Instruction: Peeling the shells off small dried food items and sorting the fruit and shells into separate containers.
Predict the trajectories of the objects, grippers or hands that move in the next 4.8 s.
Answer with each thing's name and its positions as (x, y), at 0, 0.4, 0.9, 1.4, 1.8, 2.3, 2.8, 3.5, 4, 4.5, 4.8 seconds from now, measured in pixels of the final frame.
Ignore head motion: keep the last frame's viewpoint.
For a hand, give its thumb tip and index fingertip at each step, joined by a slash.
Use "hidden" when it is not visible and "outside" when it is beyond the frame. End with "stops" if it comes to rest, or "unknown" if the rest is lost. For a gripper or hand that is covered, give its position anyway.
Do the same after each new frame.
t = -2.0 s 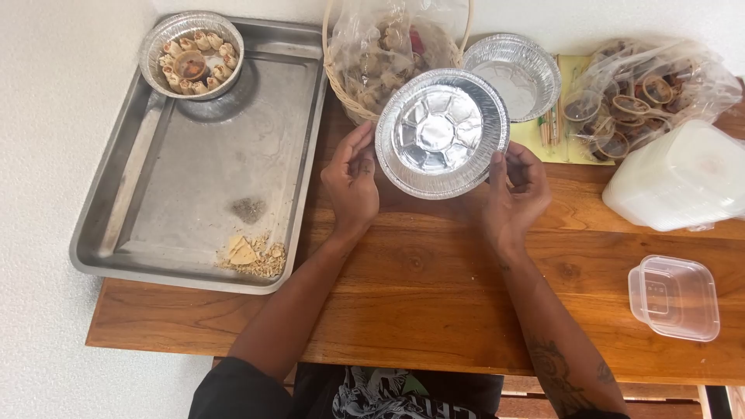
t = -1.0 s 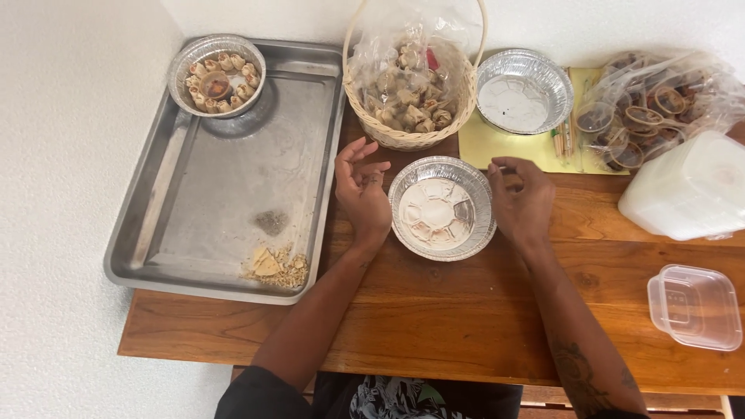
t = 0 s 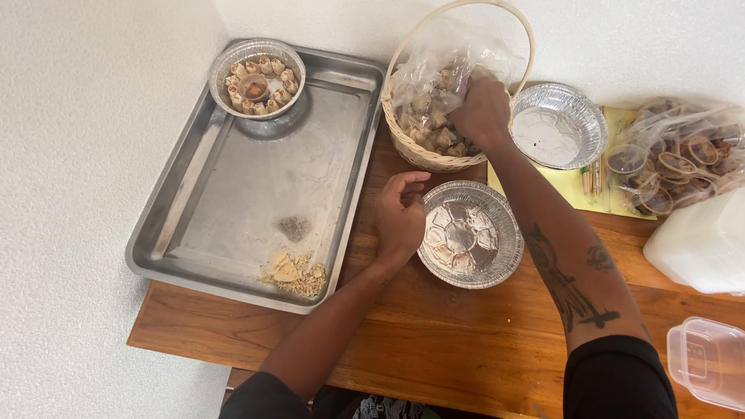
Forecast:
small beige dumpling with orange top: hidden (503, 134) (497, 231) (493, 235) (501, 227) (501, 229) (492, 236) (446, 181) stops
left hand: (414, 203)/(428, 176) (435, 202)/(442, 185) (489, 235)/(492, 217) (490, 242)/(488, 227) (497, 238)/(496, 213) (499, 242)/(500, 216) (493, 243)/(492, 219) (448, 188)/(433, 171) stops
right hand: (452, 112)/(466, 112) (492, 142)/(498, 116) (491, 246)/(508, 219) (488, 246)/(503, 227) (495, 236)/(519, 210) (506, 234)/(513, 228) (528, 229)/(519, 231) (329, 275)/(329, 269) (298, 254)/(287, 255) (285, 252)/(277, 237) (332, 244)/(288, 251)

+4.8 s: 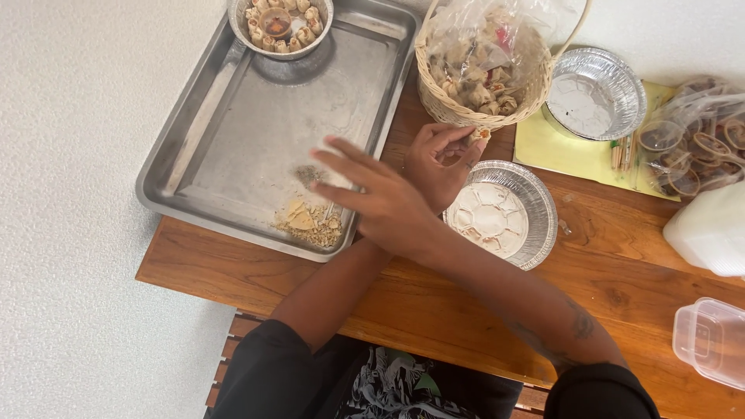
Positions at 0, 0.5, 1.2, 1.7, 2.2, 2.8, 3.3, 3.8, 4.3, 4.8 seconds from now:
small beige dumpling with orange top: (481, 136) (522, 171) (528, 187) (526, 189) (527, 185) (524, 188) (488, 144) (488, 146) (514, 173) (521, 186)
left hand: (482, 147)/(470, 124) (520, 180)/(519, 154) (521, 198)/(521, 178) (518, 200)/(521, 173) (522, 196)/(528, 161) (523, 196)/(527, 170) (493, 152)/(486, 131) (492, 154)/(483, 130) (516, 185)/(512, 161) (518, 191)/(524, 172)
right hand: (359, 188)/(314, 190) (519, 185)/(543, 155) (516, 201)/(538, 176) (512, 201)/(532, 176) (525, 200)/(542, 183) (542, 190)/(541, 188) (445, 219)/(439, 217) (370, 214)/(353, 210) (511, 191)/(532, 168) (516, 195)/(532, 181)

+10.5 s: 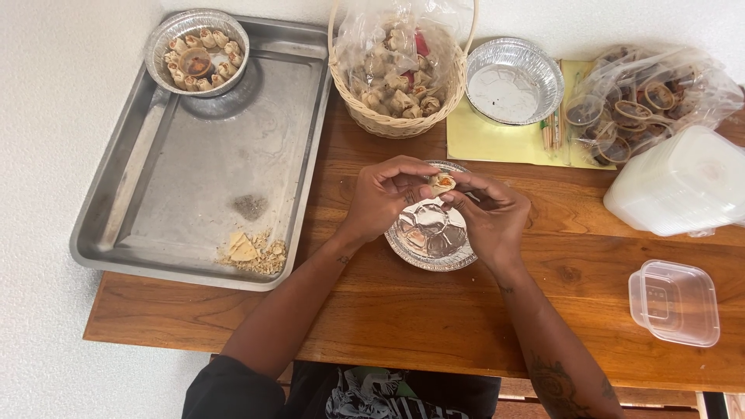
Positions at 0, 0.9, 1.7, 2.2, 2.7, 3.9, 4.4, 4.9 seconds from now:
small beige dumpling with orange top: (442, 183) (440, 184) (445, 183) (421, 214) (427, 205) (421, 196) stops
left hand: (435, 191)/(434, 168) (439, 197)/(438, 167) (423, 173)/(410, 144) (406, 173)/(414, 162) (410, 176)/(416, 169) (399, 175)/(401, 162) (402, 174)/(399, 144) (391, 177)/(399, 161)
right hand: (442, 193)/(454, 170) (435, 199)/(440, 172) (438, 195)/(450, 172) (425, 222)/(421, 205) (432, 214)/(430, 198) (461, 182)/(462, 170) (442, 131)/(440, 120) (418, 63)/(417, 47)

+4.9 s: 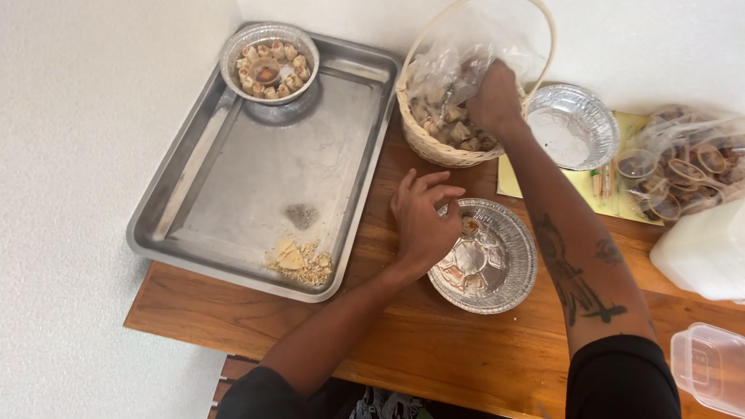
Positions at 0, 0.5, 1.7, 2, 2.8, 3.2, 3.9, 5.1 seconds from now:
small beige dumpling with orange top: hidden hidden (510, 218) (507, 220) (478, 185) (483, 193) (506, 222) (507, 228)
left hand: (452, 207)/(463, 193) (448, 208)/(466, 202) (502, 226)/(508, 198) (505, 231)/(507, 202) (474, 197)/(466, 176) (476, 209)/(470, 181) (502, 237)/(507, 204) (505, 240)/(506, 215)
right hand: (481, 98)/(483, 83) (457, 93)/(476, 93) (520, 244)/(531, 214) (522, 237)/(528, 221) (323, 262)/(341, 256) (397, 233)/(392, 227) (510, 242)/(533, 210) (507, 240)/(521, 217)

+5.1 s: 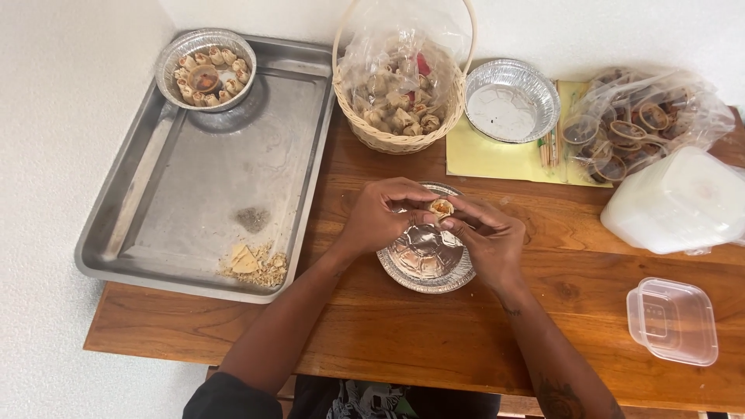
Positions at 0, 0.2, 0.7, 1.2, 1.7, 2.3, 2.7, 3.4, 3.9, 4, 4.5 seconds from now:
left hand: (437, 220)/(436, 196) (440, 223)/(437, 196) (440, 226)/(436, 203) (439, 223)/(436, 203) (442, 225)/(436, 207) (439, 223)/(435, 208) (439, 221)/(435, 209) (440, 218)/(437, 204) (439, 221)/(434, 202) (436, 227)/(434, 200) (433, 237)/(433, 204)
right hand: (445, 220)/(455, 196) (444, 223)/(456, 194) (440, 228)/(455, 198) (441, 225)/(453, 200) (442, 225)/(455, 200) (432, 229)/(443, 203) (435, 227)/(447, 201) (434, 232)/(453, 199) (437, 233)/(454, 200) stops

